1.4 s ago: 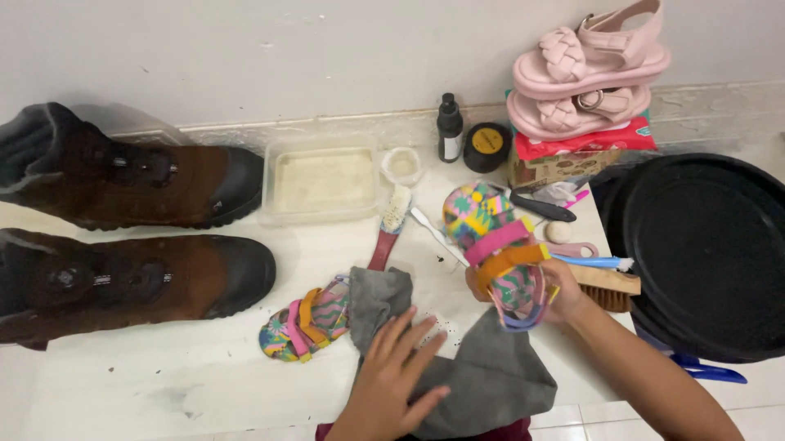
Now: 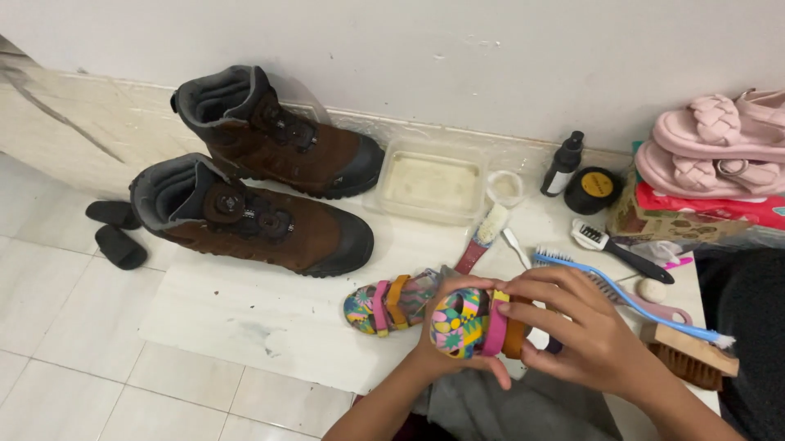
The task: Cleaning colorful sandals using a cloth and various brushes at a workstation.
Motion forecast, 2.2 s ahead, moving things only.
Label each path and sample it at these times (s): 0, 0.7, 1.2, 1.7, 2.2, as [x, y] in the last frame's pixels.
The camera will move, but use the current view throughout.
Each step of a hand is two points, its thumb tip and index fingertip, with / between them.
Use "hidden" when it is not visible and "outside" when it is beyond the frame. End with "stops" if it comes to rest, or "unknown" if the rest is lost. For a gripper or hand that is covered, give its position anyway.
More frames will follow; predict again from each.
colorful child's sandal with pink sole: [488, 325] [526, 300] [538, 317] [533, 307] [537, 302]
left hand: [500, 384]/[484, 283] [565, 320]/[510, 252] [533, 311]/[518, 264] [518, 302]/[509, 271] [521, 310]/[511, 273]
right hand: [515, 329]/[501, 305] [534, 341]/[543, 274] [569, 284]/[555, 246] [560, 277]/[543, 250] [562, 295]/[552, 261]

